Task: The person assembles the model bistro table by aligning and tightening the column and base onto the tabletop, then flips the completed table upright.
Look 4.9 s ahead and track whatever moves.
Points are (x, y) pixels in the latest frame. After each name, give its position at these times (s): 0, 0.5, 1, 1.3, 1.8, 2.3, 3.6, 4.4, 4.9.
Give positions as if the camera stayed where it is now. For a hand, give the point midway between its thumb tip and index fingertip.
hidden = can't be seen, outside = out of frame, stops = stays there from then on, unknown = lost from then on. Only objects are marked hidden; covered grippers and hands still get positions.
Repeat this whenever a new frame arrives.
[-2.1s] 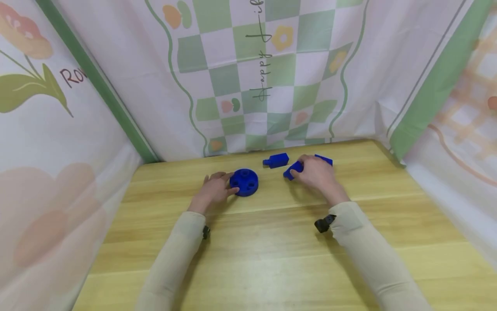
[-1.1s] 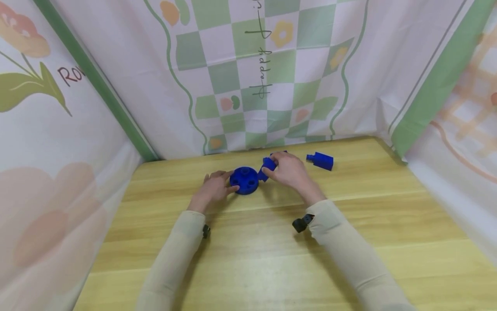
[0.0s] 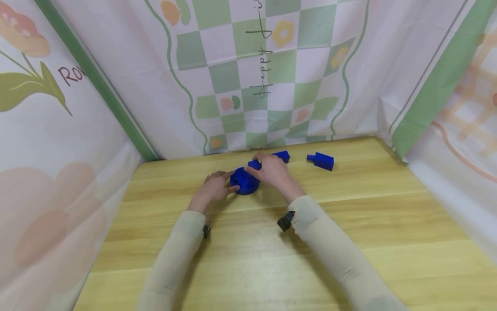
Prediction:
right hand: (260, 164) (262, 170) (263, 174) (260, 173) (259, 177) (257, 175) (262, 170) (260, 176) (261, 177)

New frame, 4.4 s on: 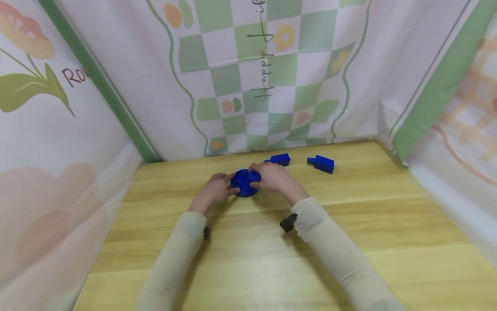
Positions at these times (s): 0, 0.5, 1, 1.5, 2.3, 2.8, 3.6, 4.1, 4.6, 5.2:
blue block leg with threaded tip: (254, 178) (254, 178) (255, 178) (254, 178) (252, 179) (245, 179) (248, 179) (246, 179) (242, 181) (241, 180)
right hand: (260, 178) (262, 179) (262, 179) (274, 170) (284, 165) (286, 165) (291, 162) (292, 161) stops

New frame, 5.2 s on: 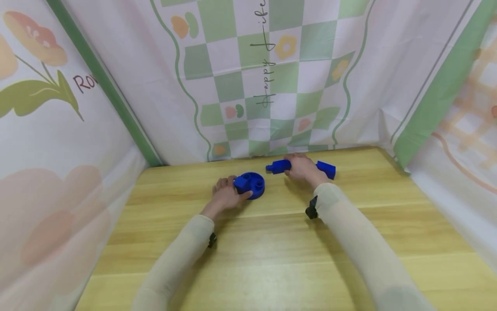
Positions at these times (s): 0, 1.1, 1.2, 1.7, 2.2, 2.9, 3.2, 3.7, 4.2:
blue block leg with threaded tip: (280, 167) (278, 169) (277, 169) (274, 165) (274, 163) (269, 168) (265, 171) (261, 175) (261, 173)
right hand: (295, 164) (295, 171) (293, 169) (287, 163) (285, 163) (278, 163) (274, 164) (269, 171) (269, 170)

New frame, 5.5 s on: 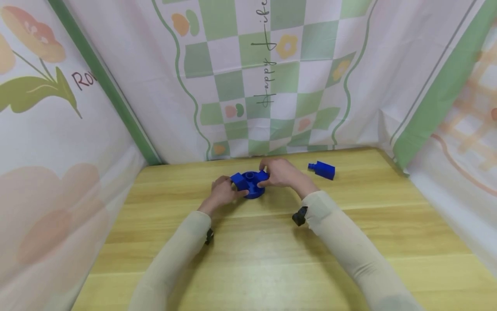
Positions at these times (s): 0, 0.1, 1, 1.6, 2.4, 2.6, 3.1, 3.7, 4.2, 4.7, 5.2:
right hand: (270, 178) (271, 178) (265, 177) (265, 173) (270, 174) (272, 178) (269, 177) (273, 178) (276, 177) (289, 174) (293, 174)

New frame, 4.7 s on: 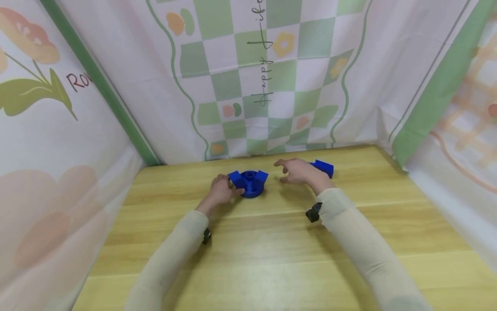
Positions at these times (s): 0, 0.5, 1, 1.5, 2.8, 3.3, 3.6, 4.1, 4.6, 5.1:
blue block leg with threaded tip: (237, 180) (237, 177) (236, 176) (239, 170) (243, 165) (245, 165) stops
blue block leg with threaded tip: (261, 179) (260, 179) (257, 180) (249, 182) (243, 182) (241, 182) stops
right hand: (287, 173) (292, 173) (299, 169) (301, 169) (309, 168) (313, 165) (319, 164) (330, 163) (339, 173) (338, 169)

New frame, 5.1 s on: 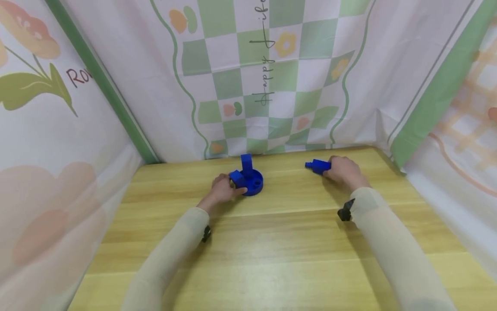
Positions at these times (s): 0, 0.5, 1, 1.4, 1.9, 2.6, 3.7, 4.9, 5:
blue block leg with threaded tip: (320, 167) (315, 163) (313, 161) (309, 163) (301, 162) (289, 164) (273, 168) (259, 174) (260, 173)
right hand: (337, 169) (330, 164) (326, 159) (321, 160) (313, 159) (301, 161) (283, 166) (266, 173) (266, 173)

